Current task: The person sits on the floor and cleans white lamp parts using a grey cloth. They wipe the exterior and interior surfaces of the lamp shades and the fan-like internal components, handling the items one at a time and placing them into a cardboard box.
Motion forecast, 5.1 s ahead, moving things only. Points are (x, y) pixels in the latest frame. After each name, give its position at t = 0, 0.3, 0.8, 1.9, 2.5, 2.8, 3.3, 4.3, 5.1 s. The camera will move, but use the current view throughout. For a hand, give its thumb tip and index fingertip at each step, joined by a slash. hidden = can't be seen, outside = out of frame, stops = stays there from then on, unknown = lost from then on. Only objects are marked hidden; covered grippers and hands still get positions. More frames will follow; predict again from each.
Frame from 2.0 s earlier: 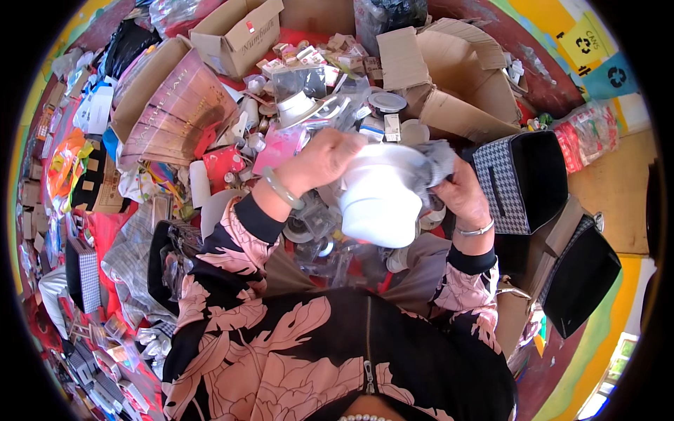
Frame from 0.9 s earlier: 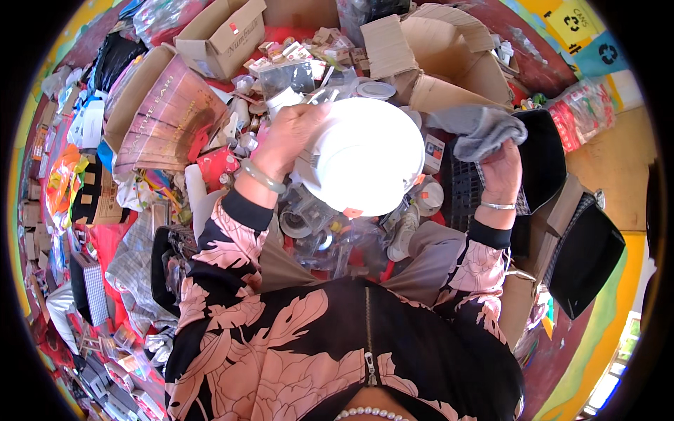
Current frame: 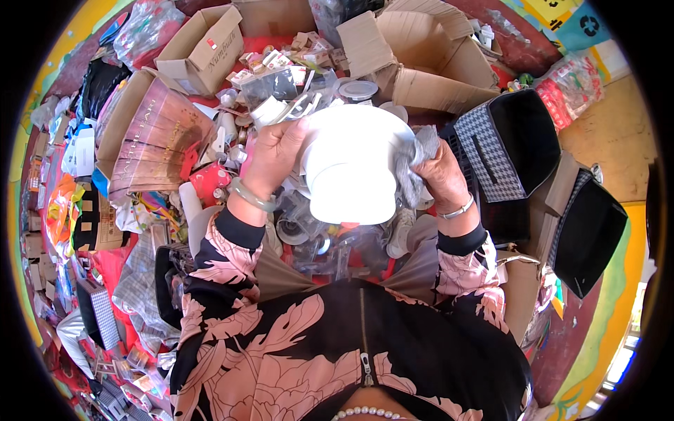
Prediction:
large white round downlight: (353, 164) (352, 147) (363, 118) (364, 123) (369, 129) (347, 112) (344, 98) (390, 152) (333, 97)
grey cloth: (414, 163) (420, 146) (383, 138) (391, 121) (346, 139) (378, 115) (345, 156) (368, 102) (365, 129)
left hand: (303, 121)/(317, 131) (291, 100)/(306, 108) (312, 116)/(353, 116) (341, 160)/(347, 111) (323, 144)/(338, 118) (324, 142)/(325, 106) (297, 123)/(309, 99) (344, 175)/(359, 147) (303, 120)/(309, 98)
right hand: (411, 165)/(402, 136) (413, 135)/(407, 127) (379, 166)/(369, 149) (398, 125)/(405, 98) (372, 175)/(350, 155) (388, 141)/(386, 110) (358, 172)/(350, 150) (370, 158)/(361, 138) (370, 160)/(359, 127)

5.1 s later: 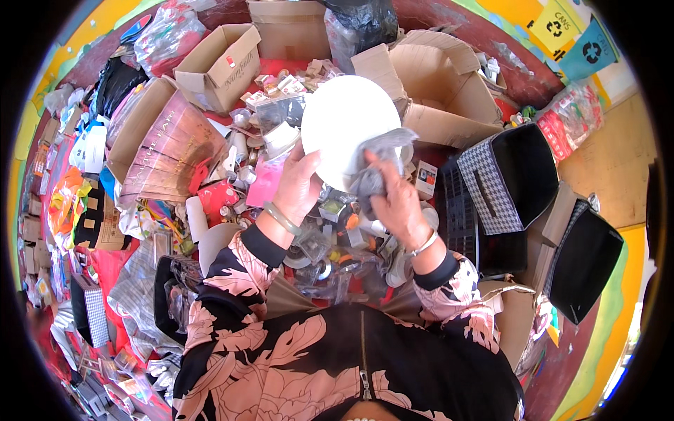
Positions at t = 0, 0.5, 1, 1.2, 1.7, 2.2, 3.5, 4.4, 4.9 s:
large white round downlight: (350, 132) (391, 171) (386, 155) (376, 160) (332, 126) (347, 129) (383, 156) (356, 135) (345, 135)
grey cloth: (377, 163) (389, 150) (354, 174) (336, 201) (447, 146) (383, 137) (359, 144) (360, 162) (403, 293)
left hand: (322, 151)/(327, 130) (357, 173)/(369, 158) (315, 149)/(349, 138) (330, 148)/(346, 145) (292, 129)/(306, 113) (303, 135)/(319, 114) (330, 159)/(348, 144) (295, 136)/(322, 123) (276, 132)/(309, 115)
right hand: (379, 193)/(372, 162) (389, 154)/(397, 124) (363, 194)/(352, 173) (361, 215)/(333, 207) (444, 148)/(449, 133) (398, 158)/(381, 135) (369, 168)/(352, 139) (376, 175)/(364, 155) (428, 276)/(400, 272)

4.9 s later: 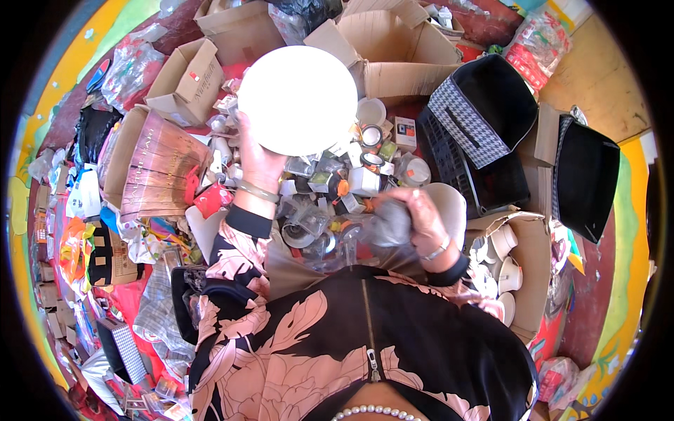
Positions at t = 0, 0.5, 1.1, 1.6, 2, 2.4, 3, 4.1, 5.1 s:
large white round downlight: (297, 100) (456, 174) (522, 284) (513, 285) (516, 263) (499, 263) (491, 262) hidden hidden
grey cloth: (388, 225) (481, 283) (530, 315) (511, 319) (503, 285) (487, 294) (483, 293) (465, 164) (386, 130)
left hand: (235, 113)/(263, 93) (412, 141)/(441, 136) (418, 168)/(449, 183) (253, 134)/(267, 129) (257, 141)/(271, 138) (259, 144)/(274, 143) (261, 148)/(278, 147) (252, 127)/(261, 128) (258, 145)/(271, 140)
right hand: (407, 200)/(380, 207) (459, 258)/(476, 233) (541, 306)/(541, 308) (525, 306)/(520, 307) (517, 278)/(516, 279) (477, 270)/(478, 268) (473, 271)/(474, 269) (454, 139)/(450, 137) (382, 123)/(385, 120)

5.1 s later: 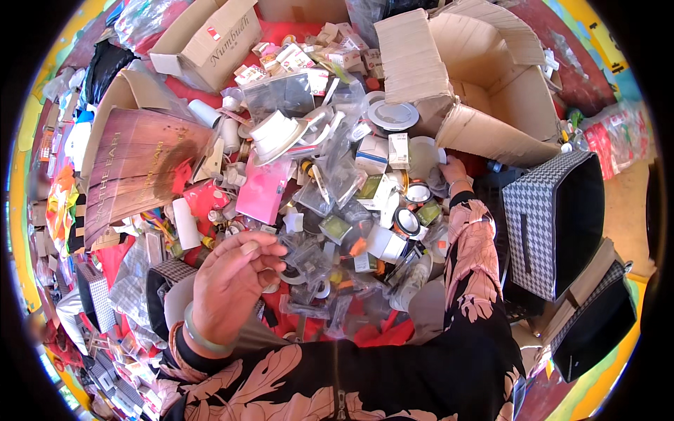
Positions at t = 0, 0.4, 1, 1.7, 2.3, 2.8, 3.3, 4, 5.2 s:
grey cloth: (439, 175) (453, 210) (407, 356) (407, 254) (330, 287) (320, 297) (327, 302) (444, 238) (404, 299)
small white downlight with dark fins: (423, 157) (439, 191) (375, 342) (357, 273) (316, 240) (336, 246) (354, 263) (327, 260) (355, 321)
left hand: (245, 247)/(268, 238) (266, 240)/(288, 234) (284, 329)/(373, 268) (329, 219)/(376, 205) (275, 201)/(318, 188) (287, 223)/(323, 226) (311, 230)/(348, 221) (284, 214)/(336, 201) (364, 326)/(393, 329)
right hand: (438, 165)/(443, 160) (455, 192)/(460, 187) (420, 327)/(415, 314) (442, 252)/(477, 206) (354, 291)/(317, 297) (302, 317)/(273, 318) (297, 323)/(262, 328) (467, 235)/(486, 202) (405, 266)/(396, 232)

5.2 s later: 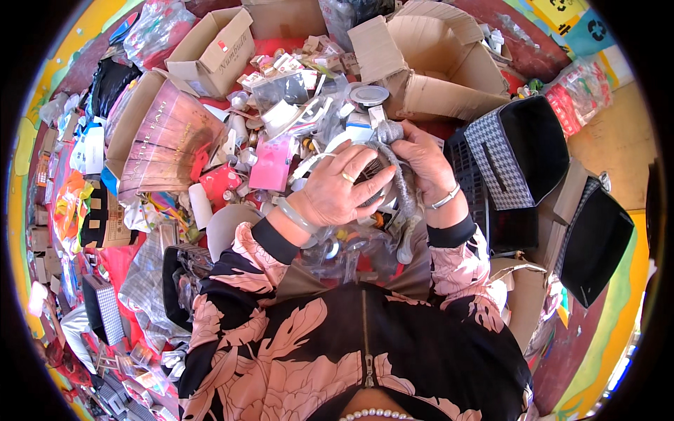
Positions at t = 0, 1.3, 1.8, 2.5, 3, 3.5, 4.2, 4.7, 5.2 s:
grey cloth: (398, 174) (407, 173) (376, 179) (395, 177) (382, 193) (412, 191) (420, 157) (459, 158) (403, 120)
small white downlight with dark fins: (366, 168) (373, 166) (360, 147) (366, 168) (365, 139) (381, 174) (391, 126) (344, 124) (362, 144)
left hand: (374, 195)/(393, 170) (382, 201)/(402, 175) (367, 164)/(356, 120) (376, 188)/(377, 156) (374, 155)/(354, 119) (384, 209)/(403, 179) (361, 141)/(377, 123) (319, 133)/(324, 115) (361, 164)/(339, 124)
right hand: (391, 142)/(381, 128) (403, 140)/(394, 127) (380, 159)/(385, 144) (398, 152)/(396, 137) (392, 176)/(396, 154) (407, 165)/(403, 144) (426, 140)/(428, 117) (458, 140)/(473, 114) (418, 141)/(410, 119)

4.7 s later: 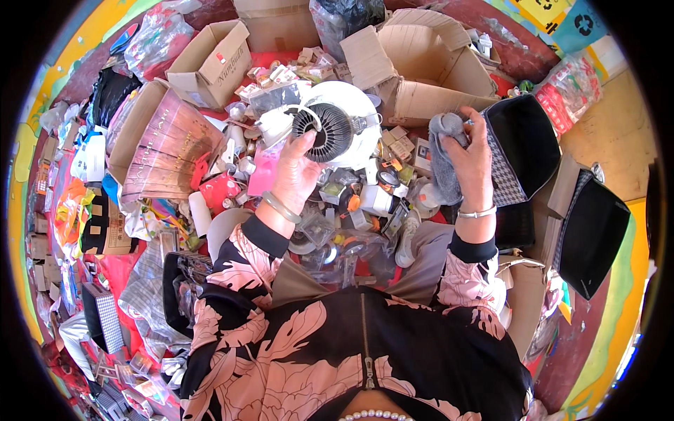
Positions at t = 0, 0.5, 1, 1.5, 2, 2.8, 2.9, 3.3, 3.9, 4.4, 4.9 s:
grey cloth: (445, 154) (388, 120) (415, 180) (418, 121) (389, 137) (394, 138) (358, 170) (391, 145) (440, 140) (451, 155) (393, 159)
small white downlight with dark fins: (335, 126) (352, 144) (353, 147) (348, 138) (360, 157) (373, 167) (375, 187) (373, 171) (364, 159) (344, 139) (353, 147)
left hand: (311, 135)/(316, 120) (351, 162)/(331, 127) (354, 166)/(329, 122) (348, 151)/(332, 121) (362, 173)/(350, 133) (373, 185)/(364, 139) (380, 201)/(377, 155) (376, 187)/(363, 147) (359, 174)/(349, 130) (324, 145)/(322, 115) (346, 154)/(337, 124)
right hand: (443, 137)/(456, 112) (404, 138)/(395, 118) (406, 164)/(396, 145) (428, 132)/(440, 99) (401, 162)/(401, 146) (406, 167)/(403, 151) (392, 173)/(381, 162) (411, 169)/(401, 153) (474, 143)/(470, 137) (478, 131)/(466, 131) (385, 153)/(396, 127)

